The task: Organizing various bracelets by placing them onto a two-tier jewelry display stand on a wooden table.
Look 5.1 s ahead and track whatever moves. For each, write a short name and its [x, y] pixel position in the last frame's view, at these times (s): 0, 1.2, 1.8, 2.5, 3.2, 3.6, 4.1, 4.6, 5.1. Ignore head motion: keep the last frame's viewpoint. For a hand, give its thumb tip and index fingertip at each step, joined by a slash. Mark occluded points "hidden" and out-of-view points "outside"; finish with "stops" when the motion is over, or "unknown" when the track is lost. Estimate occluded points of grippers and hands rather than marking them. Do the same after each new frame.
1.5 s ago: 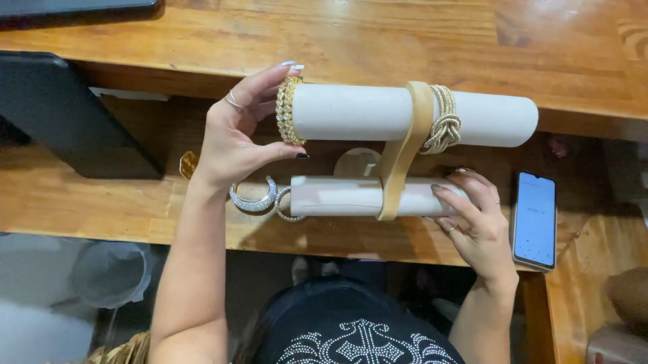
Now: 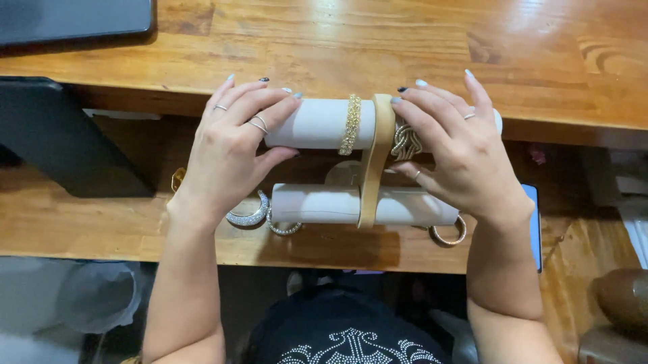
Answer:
gold knot bracelet: [406, 142] [392, 259] [391, 259] [441, 215] [404, 209] stops
silver rhinestone bracelet: [285, 222] [285, 222] [285, 222] [285, 222] [285, 222] [284, 220] [251, 200] [274, 203] [280, 197]
left hand: [290, 151]/[294, 103] [300, 234]/[262, 200] [303, 242]/[267, 206] [294, 230]/[267, 192] [298, 228]/[269, 184] [296, 235]/[283, 193] [265, 211]/[225, 176] [283, 222]/[272, 181] [286, 218]/[284, 173]
right hand: [393, 159]/[399, 103] [416, 208]/[418, 217] [399, 269]/[400, 265] [436, 239]/[456, 201] [397, 228]/[403, 187] [383, 238]/[405, 185] [383, 230]/[396, 189] [387, 226]/[394, 193] [389, 224]/[398, 196]

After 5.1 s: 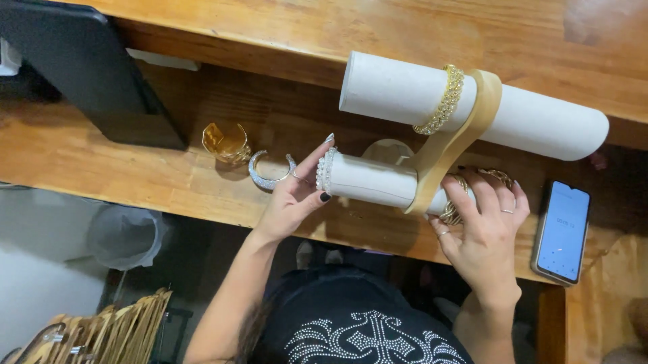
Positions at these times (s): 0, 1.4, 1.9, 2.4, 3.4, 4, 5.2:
silver rhinestone bracelet: [326, 172] [364, 193] [385, 197] [383, 189] stops
thin gold bow bracelet: hidden hidden hidden hidden [604, 135] [556, 148] [580, 157]
left hand: [327, 194]/[329, 145] [349, 192]/[370, 166] [382, 207]/[388, 172] [327, 197]/[312, 152] [323, 194]/[321, 160] [323, 194]/[323, 159] [326, 193]/[327, 160]
right hand: [431, 215]/[447, 186] [442, 233]/[481, 204] [450, 226]/[485, 202] [452, 231]/[461, 220] [616, 140]/[613, 136] [523, 163]/[583, 115] [529, 182]/[573, 115]

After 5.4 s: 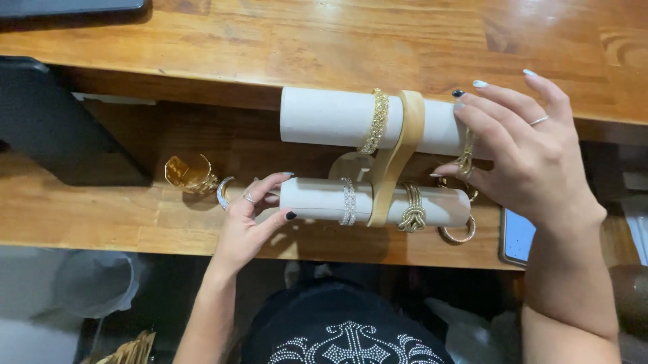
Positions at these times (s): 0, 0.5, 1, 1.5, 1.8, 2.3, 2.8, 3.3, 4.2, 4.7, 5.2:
thin gold bow bracelet: [467, 152] [427, 134] stops
silver pavé cuff: [226, 193] [226, 193] [226, 193] [247, 191] [216, 188] [242, 208] [261, 202] [273, 197] [318, 198] stops
left hand: [290, 211]/[288, 177] [275, 220]/[264, 162] [251, 219]/[245, 176] [242, 202]/[252, 180] [225, 201]/[215, 171] [257, 222]/[246, 189] [276, 215]/[260, 184] [279, 215]/[270, 179] [326, 232]/[313, 175] [297, 238]/[274, 173] [279, 213]/[275, 178]
right hand: [430, 163]/[460, 113] [422, 173]/[463, 102] [435, 229]/[462, 188] [426, 235]/[439, 200] [425, 232]/[441, 197] [428, 222]/[439, 195] [431, 218]/[438, 195] [429, 218]/[435, 195] [432, 218]/[440, 195] [501, 210]/[517, 193] [467, 229]/[466, 229]

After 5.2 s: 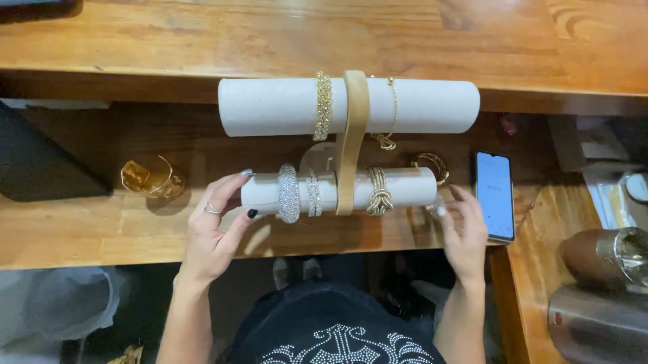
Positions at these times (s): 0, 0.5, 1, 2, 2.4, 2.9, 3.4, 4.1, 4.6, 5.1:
rhinestone band bracelet: [435, 207] [428, 184] [407, 188] stops
chunky gold chain-link bangle: [430, 167] [430, 167] [430, 167] [438, 166] [521, 105] [481, 100] [466, 107] [449, 108] [453, 105] [452, 113]
left hand: [250, 210]/[243, 174] [249, 209]/[244, 177] [251, 207]/[245, 176] [241, 200]/[214, 152] [248, 147]/[203, 78] [257, 129]/[244, 82] [258, 127]/[242, 83] [261, 124]/[247, 80] [238, 136]/[202, 81] [190, 181]/[140, 144]
right hand: [443, 210]/[442, 209] [439, 193]/[443, 177] [434, 201]/[417, 159] [441, 188]/[439, 182] [548, 128]/[544, 111] [438, 136]/[493, 90] [410, 147]/[501, 93] [420, 151]/[462, 78] [425, 151]/[458, 61] unknown

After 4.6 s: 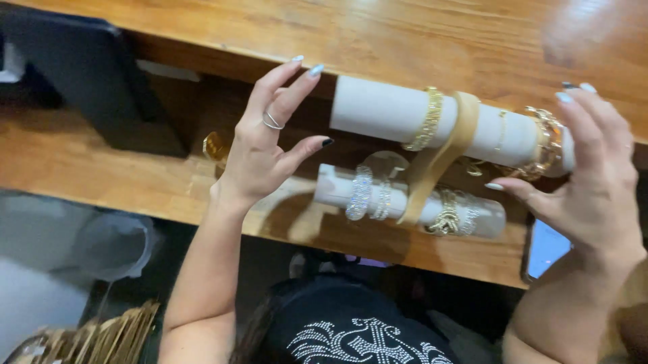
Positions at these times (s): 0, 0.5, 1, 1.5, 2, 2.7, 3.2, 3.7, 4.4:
wide hammered gold cuff: [216, 149] [230, 150] [292, 108] [363, 101] [386, 109] [392, 113] stops
left hand: [322, 134]/[310, 79] [254, 164]/[219, 122] [276, 108]/[252, 60] [347, 84]/[344, 56] [390, 113]/[362, 57] [373, 143]/[404, 83] [380, 146]/[407, 86] [312, 157]/[283, 112] [358, 199]/[380, 188]

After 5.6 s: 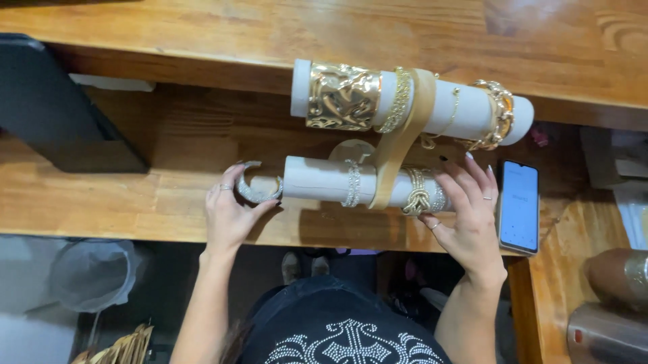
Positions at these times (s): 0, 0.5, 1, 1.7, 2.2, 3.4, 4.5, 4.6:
rhinestone band bracelet: [439, 192] [471, 198] [442, 178] hidden hidden hidden hidden hidden
chunky gold chain-link bangle: [495, 115] [495, 115] [495, 115] [489, 120] [495, 121] [445, 164] stops
wide hammered gold cuff: [343, 97] [343, 97] [343, 97] [342, 94] [333, 95] [306, 97] [216, 170] [217, 172]
left hand: [277, 205]/[243, 166] [325, 221]/[287, 174] [342, 222]/[328, 193] [320, 119]/[314, 68] [314, 119]/[304, 70] [297, 124]/[281, 78] [226, 186]/[190, 163] [227, 189]/[190, 166]
right hand: [420, 214]/[436, 174] [439, 217]/[470, 179] [421, 214]/[446, 185] [459, 145]/[477, 96] [467, 145]/[493, 95] [458, 180]/[481, 158] [429, 210]/[432, 183] [430, 211]/[433, 182]

